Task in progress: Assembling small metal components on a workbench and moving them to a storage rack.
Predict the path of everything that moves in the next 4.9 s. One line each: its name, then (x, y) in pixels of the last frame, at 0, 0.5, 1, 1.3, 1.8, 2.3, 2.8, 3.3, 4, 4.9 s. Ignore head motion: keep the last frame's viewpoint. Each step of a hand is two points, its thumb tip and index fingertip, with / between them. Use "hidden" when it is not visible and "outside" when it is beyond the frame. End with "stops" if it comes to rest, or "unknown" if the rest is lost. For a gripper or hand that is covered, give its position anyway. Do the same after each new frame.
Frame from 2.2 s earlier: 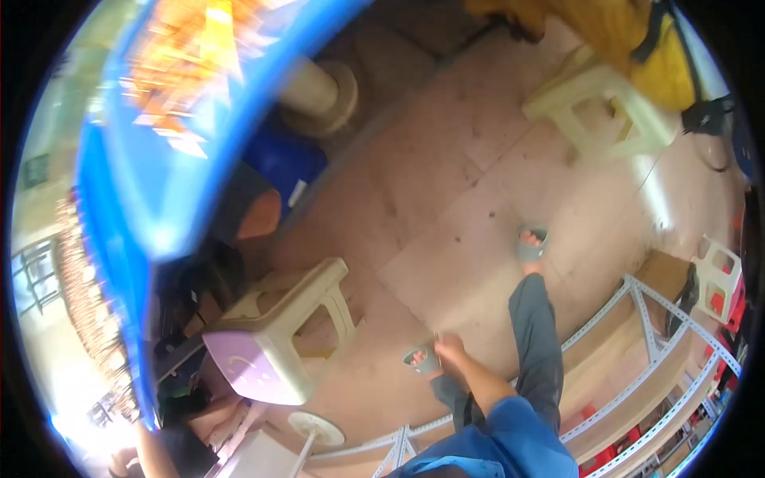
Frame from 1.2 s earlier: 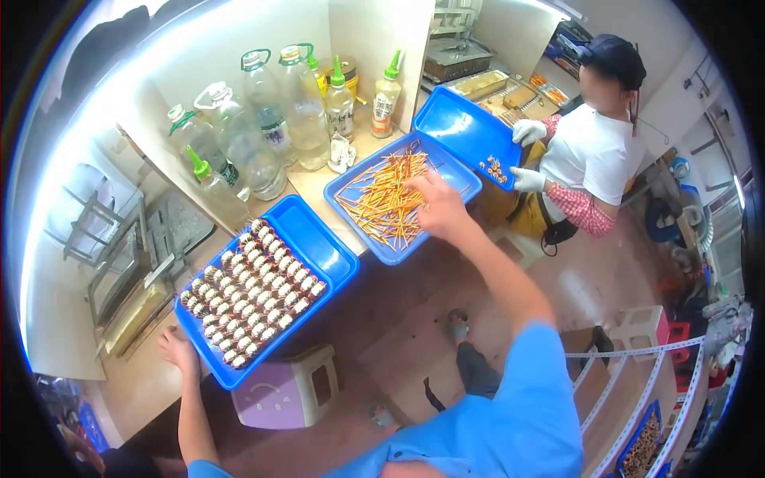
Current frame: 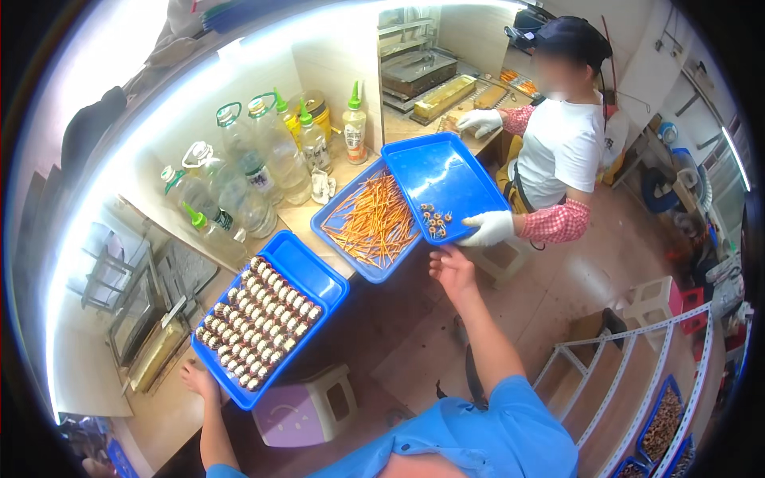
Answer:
blue plastic tray with a few small coils: (445, 186) (453, 186) (445, 186) (443, 189) (443, 189) (443, 189) (443, 189) (443, 189) (431, 193) (447, 213)
right hand: (446, 257)/(439, 243) (450, 237)/(446, 235) (452, 239)/(446, 231) (456, 257)/(450, 246) (463, 359)/(461, 357) (471, 347)/(468, 344) (508, 248)/(508, 231) (507, 236)/(512, 218) (489, 217)/(484, 214) (488, 266)/(483, 260)

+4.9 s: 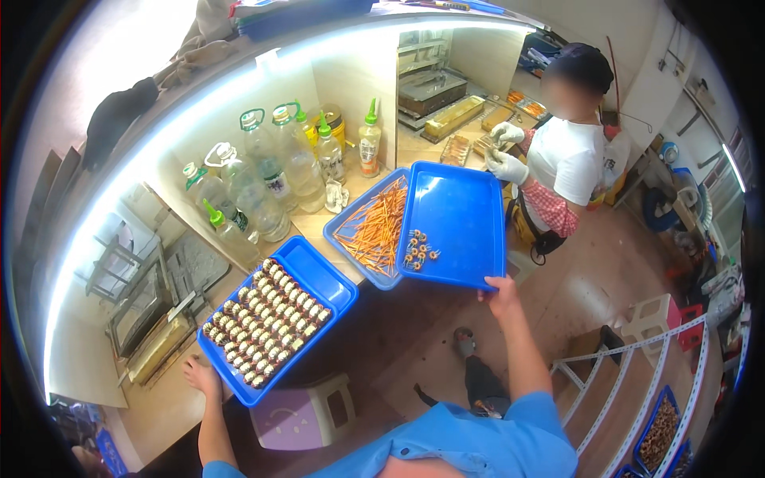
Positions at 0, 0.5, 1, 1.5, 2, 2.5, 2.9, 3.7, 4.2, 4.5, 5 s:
blue plastic tray with a few small coils: (452, 225) (453, 229) (448, 232) (429, 223) (412, 220) stops
small ring coil with wire leads: hidden hidden hidden hidden hidden hidden (495, 204) (425, 265) (425, 265) (420, 263) (415, 253)
right hand: (489, 276)/(484, 270) (490, 283)/(486, 277) (483, 282)/(480, 278) (461, 270)/(457, 265) (463, 284)/(457, 272) (508, 197)/(503, 183) (497, 207)/(497, 194) (460, 239)/(457, 232) (436, 262)/(421, 255) (428, 261)/(418, 258) (422, 250)/(421, 245)

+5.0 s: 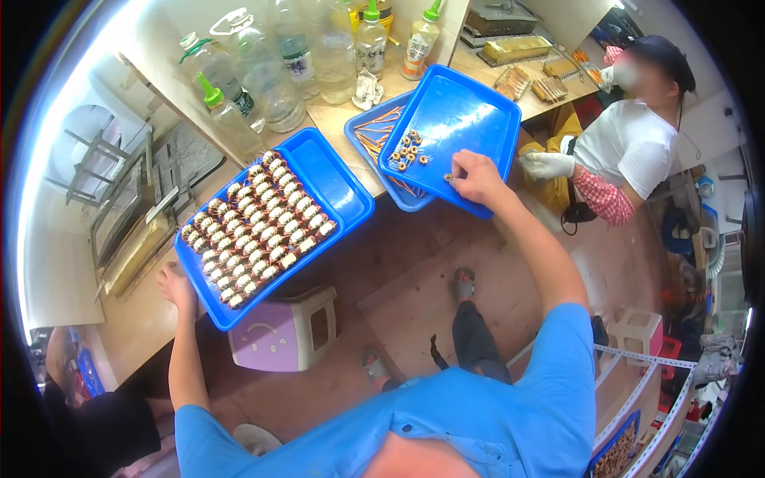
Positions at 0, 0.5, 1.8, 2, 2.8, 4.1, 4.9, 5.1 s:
small ring coil with wire leads: (448, 178) (489, 239) (451, 161) (447, 142) (490, 123) (430, 79) (435, 103) (425, 114)
left hand: (184, 266)/(171, 262) (171, 297)/(163, 281) (467, 176)/(465, 148) (485, 135)/(469, 106) (515, 125)/(499, 104) (450, 81)/(451, 38) (443, 86)/(436, 77) (430, 94)/(429, 84)
right hand: (459, 176)/(460, 171) (502, 246)/(516, 255) (488, 156)/(482, 164) (500, 131)/(480, 136) (541, 104)/(527, 97) (468, 58)/(461, 44) (472, 93)/(424, 45) (461, 103)/(410, 54)

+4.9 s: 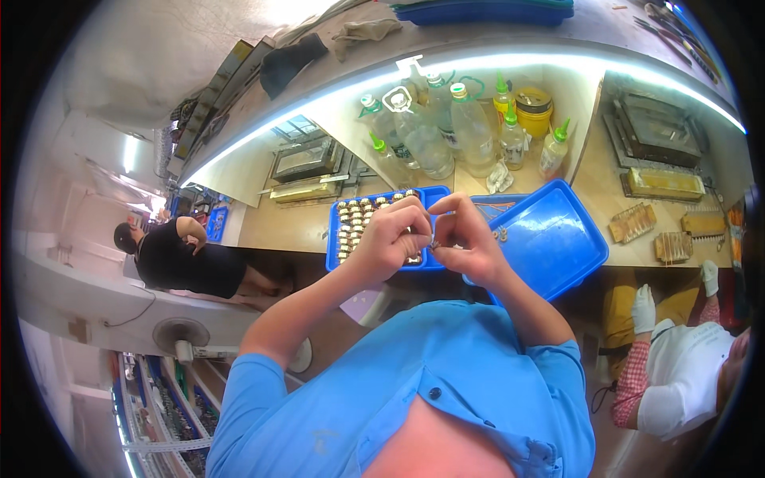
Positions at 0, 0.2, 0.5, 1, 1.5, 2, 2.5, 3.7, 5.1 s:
small ring coil with wire leads: (433, 245) (425, 248) (423, 242) (418, 235) (416, 235) (420, 235) (419, 237) (425, 231) (420, 241)
left hand: (426, 243)/(420, 238) (419, 244)/(415, 240) (415, 238)/(410, 237) (406, 235)/(407, 234) (410, 231)/(407, 232) (412, 231)/(411, 233) (411, 233)/(407, 234) (417, 227)/(412, 229) (414, 238)/(406, 235)
right hand: (436, 253)/(433, 214) (431, 255)/(425, 215) (427, 247)/(420, 211) (422, 238)/(418, 208) (423, 237)/(420, 210) (426, 238)/(424, 210) (423, 240)/(420, 209) (430, 236)/(425, 204) (422, 248)/(429, 235)

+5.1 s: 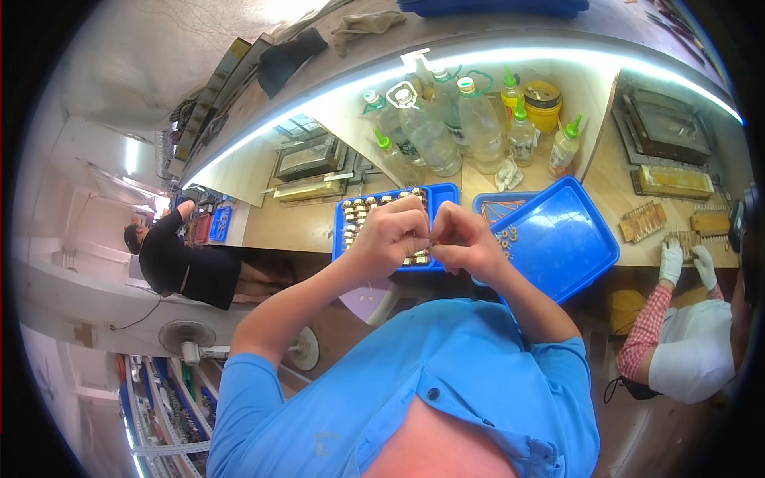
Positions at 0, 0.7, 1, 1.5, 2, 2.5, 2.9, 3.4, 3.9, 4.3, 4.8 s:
small ring coil with wire leads: (432, 245) (440, 248) (439, 253) (434, 258) (435, 257) (438, 248) (437, 240) (431, 248) (450, 244) (448, 244) (519, 283)
left hand: (426, 242)/(417, 239) (433, 244)/(428, 241) (431, 242)/(422, 242) (425, 251)/(421, 249) (429, 251)/(421, 250) (419, 246)/(417, 234) (430, 240)/(423, 237) (415, 215)/(414, 213) (443, 246)/(441, 234) (443, 249)/(437, 246) (366, 165)/(364, 147)
right hand: (434, 253)/(441, 239) (456, 249)/(449, 237) (446, 262)/(443, 240) (438, 270)/(446, 254) (438, 271)/(447, 258) (441, 262)/(451, 250) (443, 247)/(451, 235) (433, 261)/(437, 233) (449, 251)/(457, 216) (451, 254)/(455, 235) (522, 288)/(529, 285)

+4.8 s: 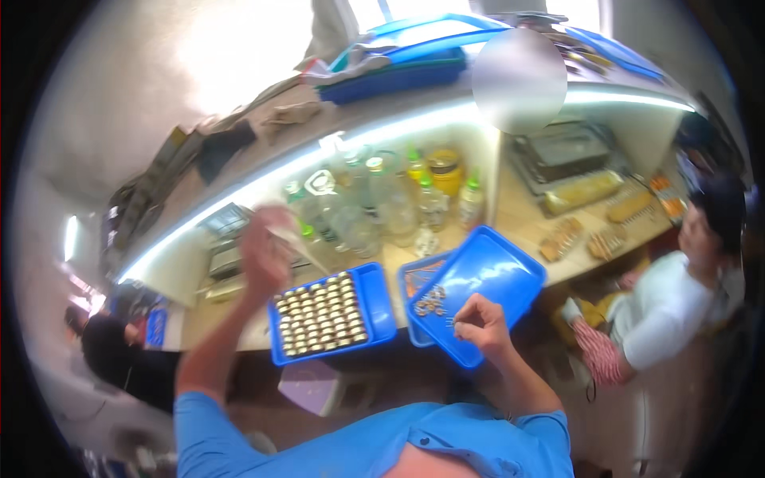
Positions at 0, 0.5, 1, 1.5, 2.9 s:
small ring coil with wire leads: (454, 323) (554, 365) (574, 276) (577, 197) (566, 163)
left hand: (294, 241)/(292, 222) (257, 178)/(259, 157) (256, 186)/(249, 156) (224, 220)/(213, 188) (226, 224)/(211, 196)
right hand: (459, 326)/(464, 322) (560, 366)/(565, 364) (582, 268)/(585, 263) (581, 191)/(580, 187) (576, 159)/(570, 157)

